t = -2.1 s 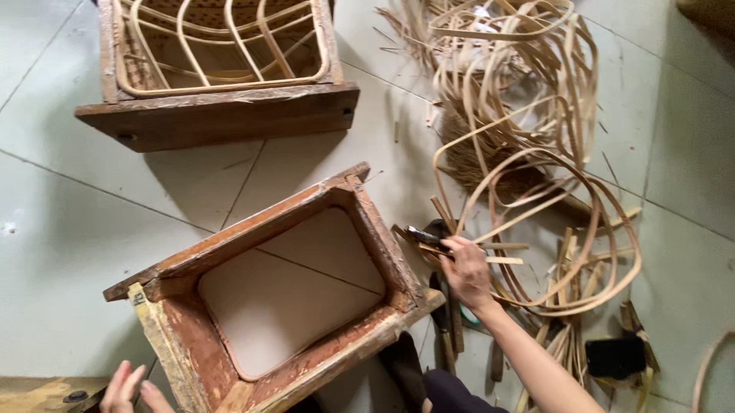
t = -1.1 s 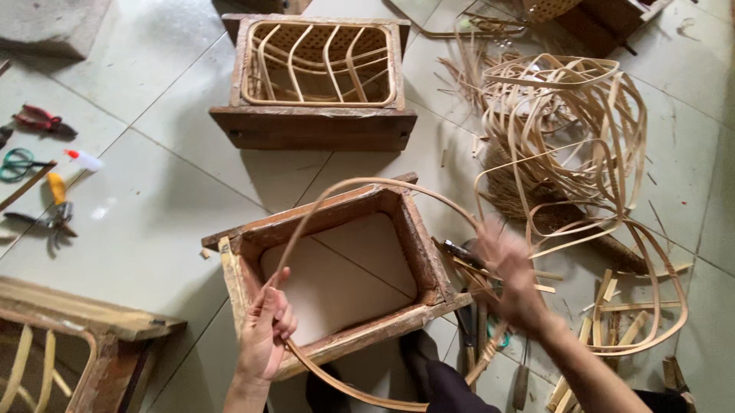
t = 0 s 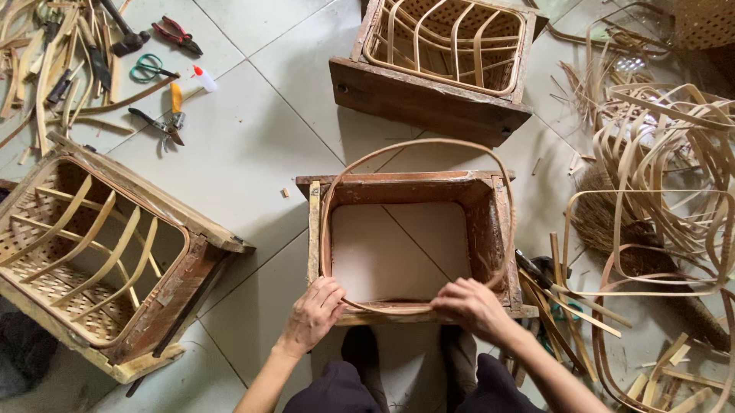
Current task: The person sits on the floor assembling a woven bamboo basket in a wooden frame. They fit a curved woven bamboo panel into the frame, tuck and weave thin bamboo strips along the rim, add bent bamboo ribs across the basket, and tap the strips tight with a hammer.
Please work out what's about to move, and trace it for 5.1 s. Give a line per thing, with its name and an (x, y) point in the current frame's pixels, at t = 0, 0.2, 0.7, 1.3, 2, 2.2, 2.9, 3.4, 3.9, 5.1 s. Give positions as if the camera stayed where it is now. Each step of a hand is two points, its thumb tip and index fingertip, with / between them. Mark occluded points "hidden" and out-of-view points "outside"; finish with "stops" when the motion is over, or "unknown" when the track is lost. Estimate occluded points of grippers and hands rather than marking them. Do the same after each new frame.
empty rectangular wooden mold frame: (411, 247) (409, 251) (400, 256) (398, 257) (394, 253) (390, 247) (391, 257) (397, 260) (395, 265) (405, 260)
bamboo rim hoop: (416, 226) (411, 221) (402, 230) (402, 246) (406, 248) (404, 246) (403, 253) (404, 249) (400, 258) (408, 257)
left hand: (348, 308)/(344, 288) (347, 332)/(338, 292) (334, 341)/(328, 309) (342, 343)/(332, 312) (344, 337)/(334, 310) (347, 337)/(334, 309) (343, 337)/(338, 318) (353, 344)/(338, 318) (318, 257)/(311, 257) (330, 207)/(306, 196)
right hand: (441, 314)/(435, 305) (440, 301)/(433, 294) (443, 272)/(454, 254) (492, 303)/(503, 268) (497, 316)/(488, 301) (494, 321)/(494, 312) (516, 337)/(502, 313) (417, 178)/(407, 157) (416, 194)/(401, 180) (420, 209)/(407, 197)

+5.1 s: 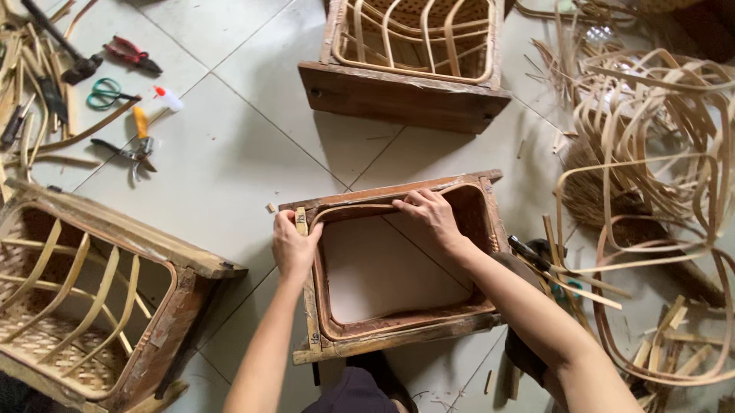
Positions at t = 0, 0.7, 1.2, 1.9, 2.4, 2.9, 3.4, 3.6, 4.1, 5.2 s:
empty rectangular wooden mold frame: (402, 266) (404, 255) (397, 262) (393, 265) (396, 261) (388, 256) (389, 261) (390, 257) (387, 256) (397, 281)
bamboo rim hoop: (404, 262) (409, 252) (400, 259) (397, 261) (402, 259) (397, 256) (397, 256) (397, 256) (397, 256) (401, 281)
left hand: (319, 223)/(292, 216) (392, 190)/(393, 184) (402, 204)/(397, 194) (383, 263)/(375, 246) (346, 346)/(345, 326) (364, 347)/(345, 330) outside/(372, 381) (359, 379)/(347, 338) (329, 350)/(331, 323) (424, 215)/(404, 201)
right hand: (410, 212)/(395, 202) (413, 200)/(402, 186) (479, 211)/(483, 175) (476, 219)/(483, 179) (539, 271)/(532, 251) (509, 311)/(490, 287) (493, 310)/(482, 292) (493, 310)/(482, 294) (494, 311)/(481, 297) (407, 348)/(404, 342)

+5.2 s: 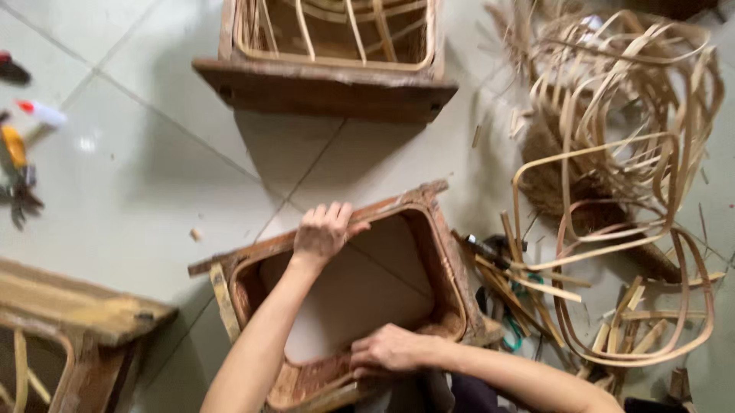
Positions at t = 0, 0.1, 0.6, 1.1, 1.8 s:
left hand: (368, 225)/(344, 210) (365, 227)/(344, 209) (382, 364)/(379, 352) (380, 363)/(377, 352) (370, 384)/(368, 351)
right hand: (357, 378)/(356, 369) (368, 385)/(360, 368) (464, 332)/(460, 328) (458, 332)/(457, 328) (456, 329)/(455, 324)

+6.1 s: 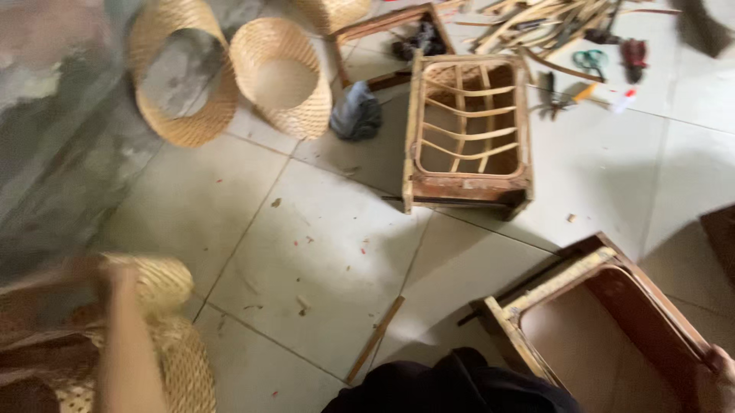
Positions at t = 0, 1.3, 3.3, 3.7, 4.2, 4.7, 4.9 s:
empty rectangular wooden mold frame: (614, 344) outside stops
woven bamboo panel loop: (121, 293) (704, 390) (706, 371) (626, 392) outside (591, 411) (587, 407)
left hand: (121, 233)/(87, 237) outside (601, 210)/(592, 176) (524, 255)/(532, 236) (553, 356)/(572, 320) (557, 338)/(543, 306) (565, 340)/(543, 305)
right hand: (695, 350)/(711, 334) outside (700, 405)/(694, 400) outside/(641, 407) outside (588, 410)/(588, 409) (579, 405)/(583, 399)

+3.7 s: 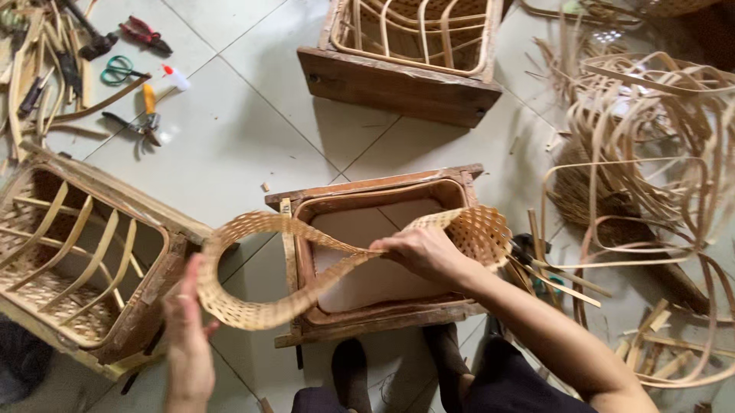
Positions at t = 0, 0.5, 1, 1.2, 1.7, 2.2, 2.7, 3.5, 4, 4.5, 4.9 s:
woven bamboo panel loop: (350, 258) (399, 253) (388, 257) (385, 258) (389, 253) (389, 251) (380, 256) (388, 258) (389, 261) (383, 261) (382, 264)
left hand: (171, 302)/(182, 263) (310, 295)/(291, 257) (319, 261)/(300, 247) (323, 256)/(300, 247) (363, 261)/(362, 238) (364, 258)/(368, 249) (380, 257)/(379, 248) (309, 225)/(295, 190) (310, 221)/(296, 191) (349, 342)/(341, 306) (388, 325)/(393, 303)
right hand: (379, 255)/(370, 247) (417, 248)/(405, 236) (391, 255)/(391, 255) (386, 260)/(383, 255) (382, 257)/(383, 255) (476, 249)/(483, 217) (462, 259)/(457, 237) (376, 246)/(372, 223) (377, 235)/(374, 224) (445, 260)/(438, 246) (435, 317)/(430, 307)

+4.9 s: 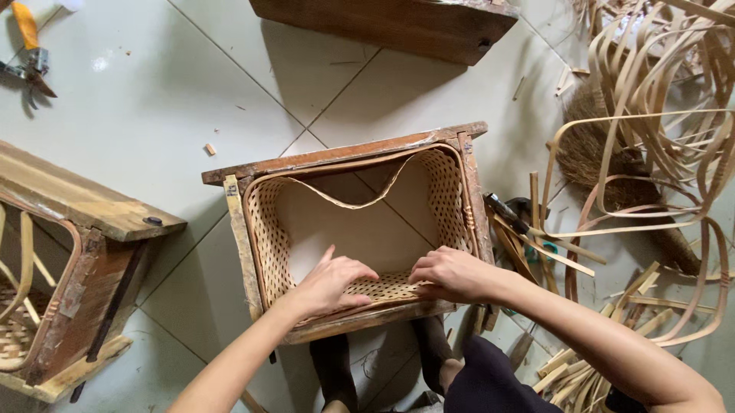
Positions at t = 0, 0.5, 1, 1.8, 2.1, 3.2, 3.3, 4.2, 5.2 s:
left hand: (368, 304)/(373, 277) (362, 300)/(380, 258) (374, 281)/(387, 271) (379, 209)/(364, 148) (375, 183)/(360, 127) (363, 165)/(359, 141) (358, 154)/(359, 139) (373, 175)/(357, 148) (362, 176)/(358, 148)
right hand: (420, 295)/(415, 282) (400, 294)/(397, 282) (458, 313)/(441, 271) (401, 267)/(396, 246) (345, 201)/(343, 194) (350, 226)/(332, 225) (366, 174)/(364, 165) (372, 162)/(373, 152) (329, 183)/(322, 177)

